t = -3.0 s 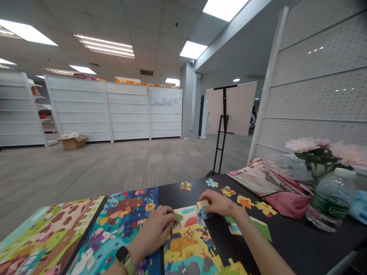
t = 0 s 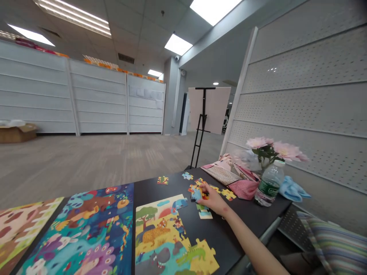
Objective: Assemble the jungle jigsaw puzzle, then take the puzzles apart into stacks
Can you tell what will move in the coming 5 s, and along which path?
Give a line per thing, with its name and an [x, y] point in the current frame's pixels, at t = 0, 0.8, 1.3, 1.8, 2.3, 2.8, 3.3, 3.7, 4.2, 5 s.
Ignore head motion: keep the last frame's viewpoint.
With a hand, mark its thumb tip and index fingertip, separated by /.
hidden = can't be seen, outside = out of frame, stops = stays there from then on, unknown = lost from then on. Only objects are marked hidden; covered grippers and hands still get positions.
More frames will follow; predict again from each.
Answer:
blue and yellow puzzle piece: [196, 195] [196, 195] [195, 194] [198, 197] [185, 210] [182, 202] [182, 207] [183, 209] [180, 205] [183, 210]
right hand: [198, 202]/[199, 189] [198, 202]/[198, 189] [197, 201]/[198, 189] [200, 193]/[200, 189] [184, 200]/[185, 193] [183, 199]/[181, 196] [185, 204]/[180, 201] [185, 207]/[182, 199] [183, 208]/[184, 200] [189, 206]/[186, 203]

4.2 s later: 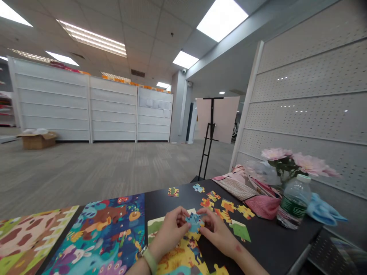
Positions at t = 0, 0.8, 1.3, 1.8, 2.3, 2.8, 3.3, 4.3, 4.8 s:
blue and yellow puzzle piece: [194, 222] [197, 227] [197, 230] [209, 216] [213, 217] [199, 227] [210, 224] [204, 216] [205, 214]
left hand: [189, 225]/[189, 220] [183, 225]/[188, 224] [188, 239]/[195, 229] [189, 238]/[196, 220] [191, 238]/[192, 223] [191, 236]/[192, 222] stops
right hand: [198, 226]/[198, 216] [204, 223]/[200, 220] [202, 229]/[198, 225] [212, 208]/[209, 206] [214, 211]/[215, 211] [203, 228]/[204, 227] [213, 223]/[212, 218] [205, 219]/[201, 212] [207, 221]/[200, 209]

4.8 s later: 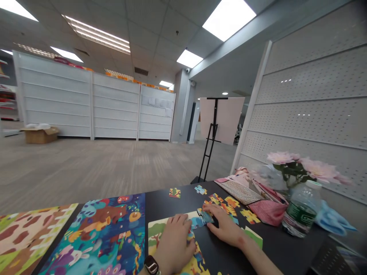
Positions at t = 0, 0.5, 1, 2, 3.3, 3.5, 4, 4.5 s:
blue and yellow puzzle piece: [207, 217] [214, 233] [218, 242] [201, 235] [204, 238] stops
red and yellow lion puzzle piece: [208, 204] [208, 204] [208, 204] [208, 204] [208, 204] [208, 204] [211, 211] [213, 214]
left hand: [194, 240]/[195, 226] [194, 240]/[194, 225] [193, 239]/[194, 225] [184, 234]/[193, 225] [193, 240]/[194, 225] stops
right hand: [210, 225]/[203, 211] [223, 239]/[213, 217] [223, 245]/[217, 226] [210, 246]/[200, 239] [229, 213]/[219, 204] [221, 209]/[215, 201] [217, 216]/[211, 208] [197, 189]/[198, 186]

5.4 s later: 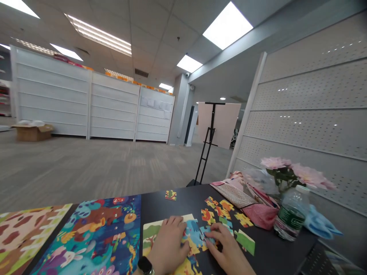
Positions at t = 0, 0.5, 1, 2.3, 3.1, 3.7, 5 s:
red and yellow lion puzzle piece: [208, 216] [208, 215] [209, 215] [221, 254] [219, 255] [216, 259] [221, 260]
right hand: [207, 239]/[204, 234] [211, 219]/[207, 215] [212, 218]/[210, 212] [225, 244]/[218, 236] [224, 258]/[219, 260] [227, 267]/[217, 258] [241, 263]/[227, 248]

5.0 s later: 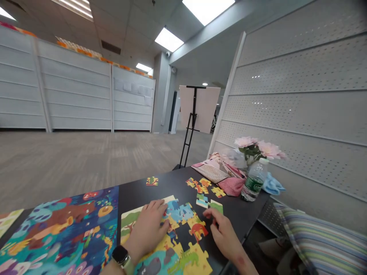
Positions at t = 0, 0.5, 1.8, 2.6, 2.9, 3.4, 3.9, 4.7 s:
green corner puzzle piece: [216, 207] [216, 208] [217, 232] [197, 192] [197, 202] [196, 195] [187, 190] [187, 190]
blue, green and cream edge puzzle piece: [202, 200] [202, 200] [202, 200] hidden hidden hidden [202, 191] [207, 205]
right hand: [214, 227]/[204, 218] [223, 217]/[215, 205] [218, 240]/[219, 233] [199, 198]/[200, 196] [200, 206]/[199, 203] [201, 200]/[196, 196] [209, 192]/[202, 186] [214, 199]/[212, 200]

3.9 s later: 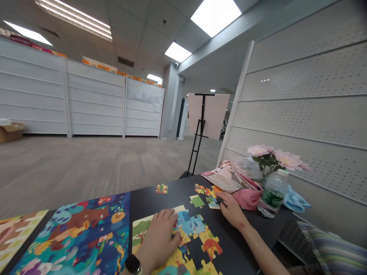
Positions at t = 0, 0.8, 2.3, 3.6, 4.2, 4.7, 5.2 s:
green corner puzzle piece: [197, 201] [197, 201] [195, 199] [211, 204] stops
blue, green and cream edge puzzle piece: [213, 202] [219, 219] [191, 210] stops
yellow and red patterned puzzle piece: [200, 189] [200, 189] [200, 189] [200, 189] [201, 185] [204, 193] [203, 198]
right hand: [221, 204]/[214, 197] [227, 213]/[224, 213] [196, 202]/[192, 198] [206, 197]/[207, 191] [199, 191]/[199, 185] [202, 194]/[201, 188] unknown

